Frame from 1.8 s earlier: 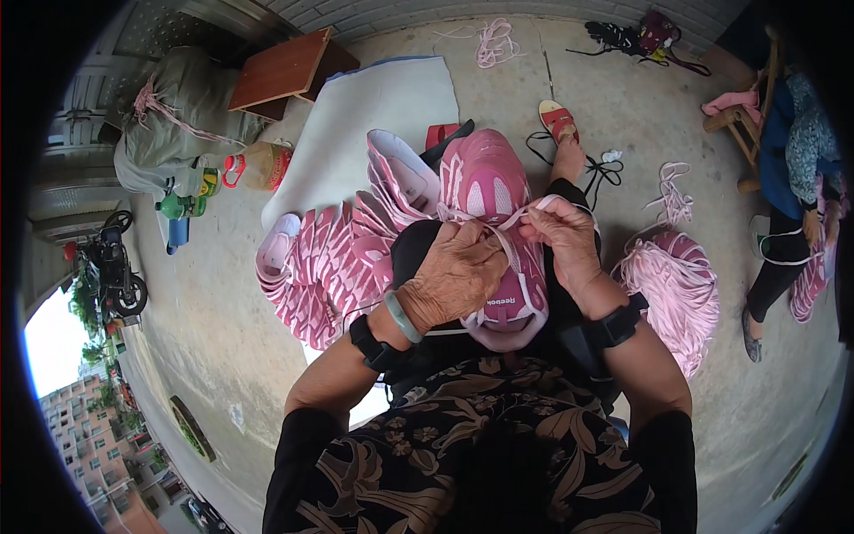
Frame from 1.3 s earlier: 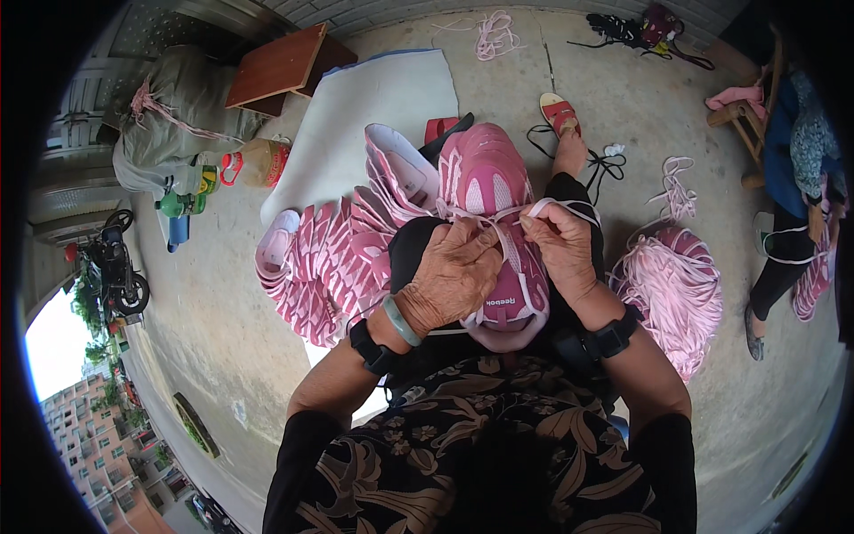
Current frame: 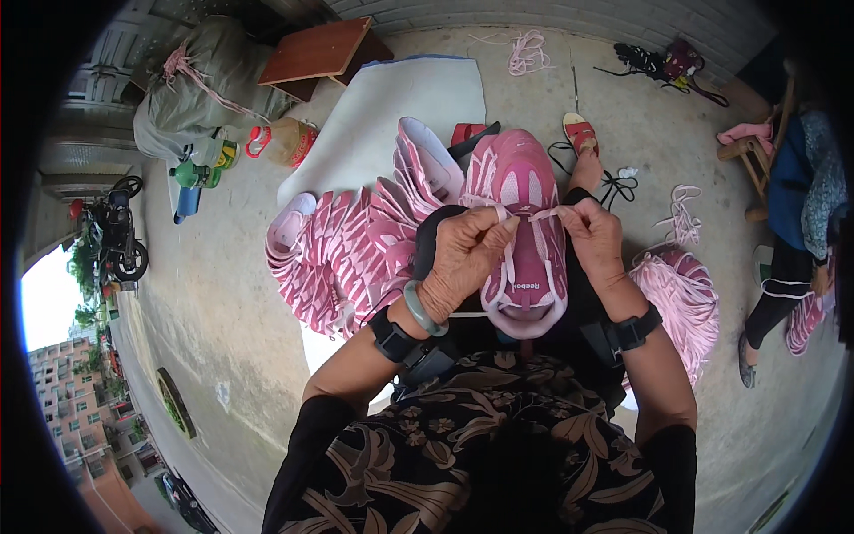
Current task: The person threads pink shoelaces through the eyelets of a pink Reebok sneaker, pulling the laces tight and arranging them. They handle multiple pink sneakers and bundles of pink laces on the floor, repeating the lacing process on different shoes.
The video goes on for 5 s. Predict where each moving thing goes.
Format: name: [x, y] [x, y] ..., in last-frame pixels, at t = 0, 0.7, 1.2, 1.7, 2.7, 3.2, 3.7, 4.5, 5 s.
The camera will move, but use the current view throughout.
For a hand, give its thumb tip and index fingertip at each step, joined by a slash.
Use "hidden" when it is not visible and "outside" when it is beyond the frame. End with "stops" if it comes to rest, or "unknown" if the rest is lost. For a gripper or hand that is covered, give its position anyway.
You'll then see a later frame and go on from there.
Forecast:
pink shoelace: [526, 216] [507, 227] [506, 217] [508, 213] [514, 210] [508, 205] [510, 207] [506, 211] [550, 223]
left hand: [511, 228]/[506, 234] [483, 236]/[499, 251] [494, 216]/[501, 220] [501, 213]/[502, 212] [515, 240]/[501, 205] [505, 227]/[497, 208] [495, 229]/[500, 209] [500, 225]/[506, 217] [503, 233]/[492, 206]
right hand: [554, 214]/[563, 216] [517, 271]/[519, 266] [525, 254]/[523, 232] [523, 252]/[524, 218] [525, 240]/[526, 211] [514, 227]/[513, 209] [514, 231]/[518, 212] [511, 228]/[512, 220] [679, 366]/[678, 376]

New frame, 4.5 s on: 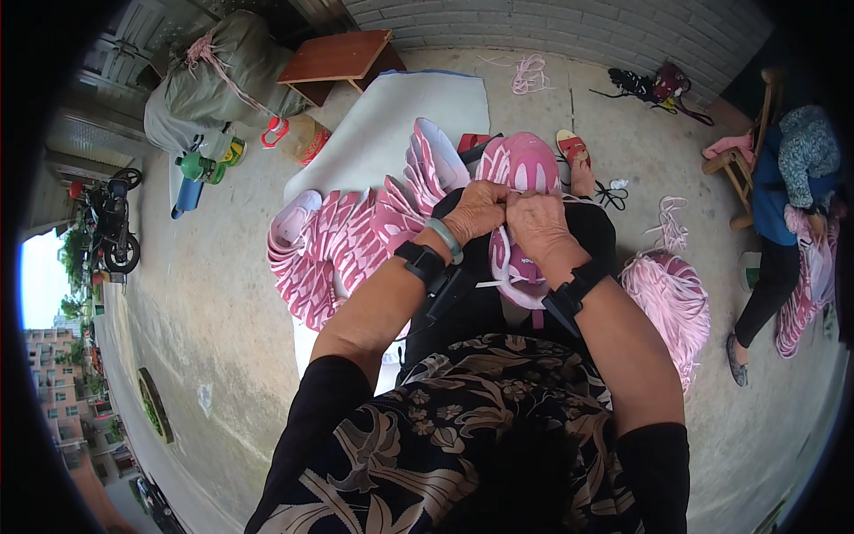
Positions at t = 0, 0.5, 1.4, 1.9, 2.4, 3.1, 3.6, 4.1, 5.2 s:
pink shoelace: [515, 196] [550, 218] [544, 212] [548, 215] [563, 212] [528, 214] [533, 199] [542, 202] [548, 187]
left hand: [509, 209]/[514, 203] [512, 215]/[504, 189] [544, 215]/[506, 154] [539, 216]/[527, 153] [548, 230]/[546, 222] [248, 302]/[250, 309] [122, 154]/[127, 137] [485, 167]/[487, 163] [479, 166]/[476, 146]
right hand: [519, 211]/[520, 205] [674, 361]/[673, 370] [557, 225]/[559, 198] [566, 224]/[555, 207] [559, 229]/[550, 222] [563, 234]/[569, 213] [825, 296]/[827, 286] [621, 231]/[610, 213] [748, 191]/[720, 191]

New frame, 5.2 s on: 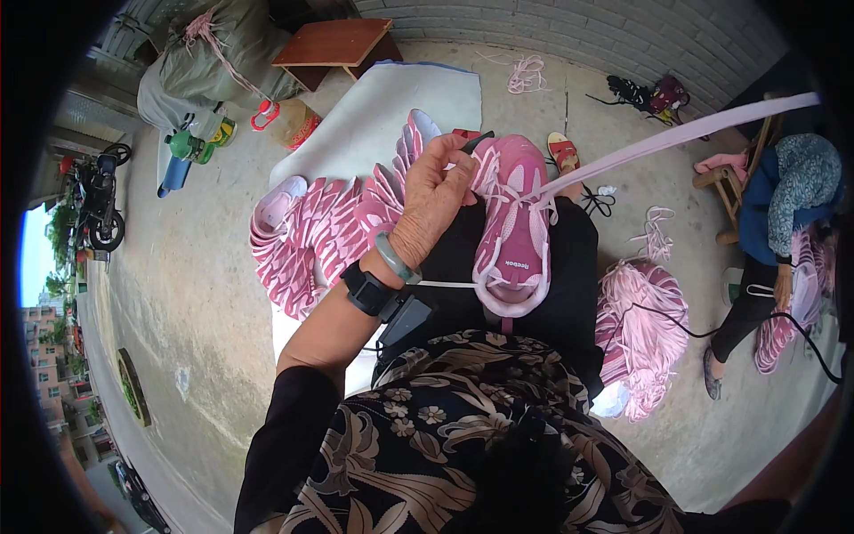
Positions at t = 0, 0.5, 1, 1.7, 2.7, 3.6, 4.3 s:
pink Reebok sneaker: [514, 227] [514, 227] [514, 227] [520, 221] [515, 214] [528, 208] [520, 227]
pink shoelace: [536, 195] [543, 206] [557, 324] [533, 230] [523, 231] [540, 229] [518, 217]
left hand: [470, 164]/[469, 142] [533, 166]/[531, 156] [547, 327]/[531, 320] [554, 314]/[537, 308] [581, 353]/[560, 339] [560, 317]/[548, 299] [455, 221]/[469, 193]
right hand: [744, 222]/[715, 217] [641, 291]/[634, 300] unknown

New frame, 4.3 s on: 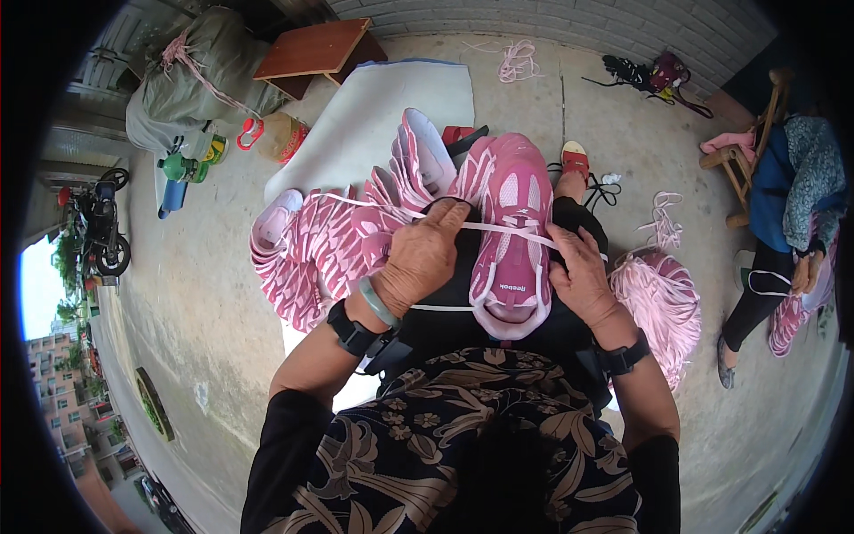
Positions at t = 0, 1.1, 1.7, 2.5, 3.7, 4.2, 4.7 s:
pink shoelace: [510, 230] hidden [522, 233] [530, 220] [525, 223] [500, 218] [491, 216]
left hand: [444, 240]/[456, 209] [176, 198]/[170, 218] [517, 260]/[524, 243] [522, 250]/[529, 230] [501, 214]/[507, 207] [441, 209]/[452, 206] [434, 210]/[442, 205]

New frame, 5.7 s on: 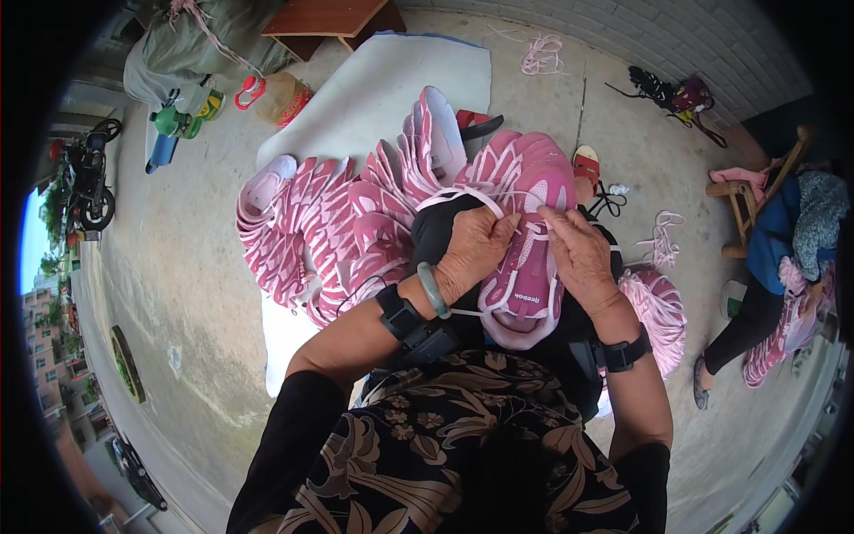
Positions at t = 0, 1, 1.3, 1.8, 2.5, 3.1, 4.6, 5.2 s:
pink shoelace: [523, 222] [533, 230] [528, 224] [531, 237] [568, 245] [538, 238] [527, 244] [526, 243]
left hand: [515, 217]/[508, 232] [528, 259]/[514, 217] [502, 249]/[503, 219] [507, 248]/[512, 223] [539, 259]/[566, 234] [464, 157]/[467, 152] [157, 317]/[157, 314] [123, 279]/[128, 259]
right hand: [556, 235]/[544, 212] [551, 243]/[552, 235] [519, 248]/[524, 236] [585, 296]/[588, 301] [556, 294]/[591, 244] [543, 285]/[578, 239] [674, 359]/[671, 366] [565, 246]/[572, 240]

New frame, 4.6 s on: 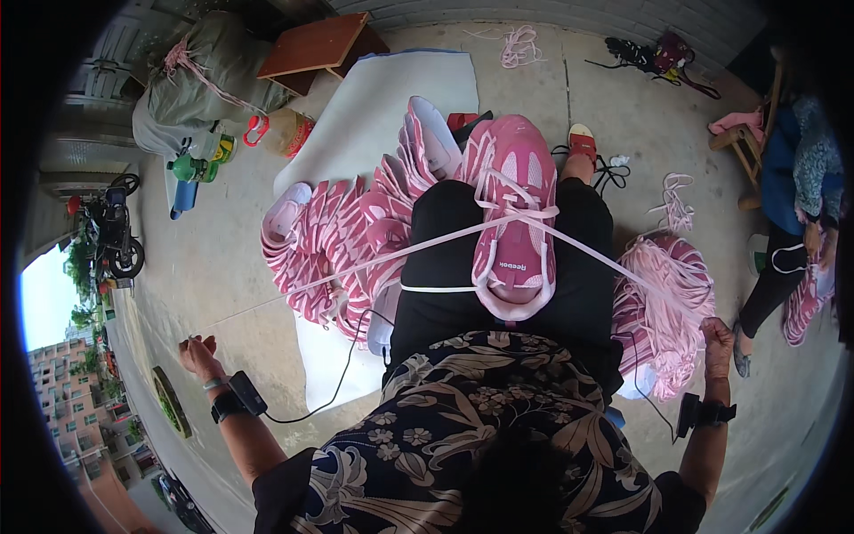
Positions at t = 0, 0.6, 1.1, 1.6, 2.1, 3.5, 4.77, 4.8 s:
left hand: [192, 336]/[193, 334] [158, 303]/[162, 286] [190, 304]/[197, 305] [211, 367]/[212, 372] [408, 205]/[406, 187] [495, 184]/[494, 181] [504, 210]/[498, 208] [504, 212]/[498, 210]
right hand: [700, 318]/[699, 325] [553, 211]/[557, 204] [546, 199]/[551, 221] [547, 204]/[541, 204] [544, 241]/[555, 245] [584, 282]/[589, 282] [697, 323]/[700, 321] [703, 329]/[707, 328]

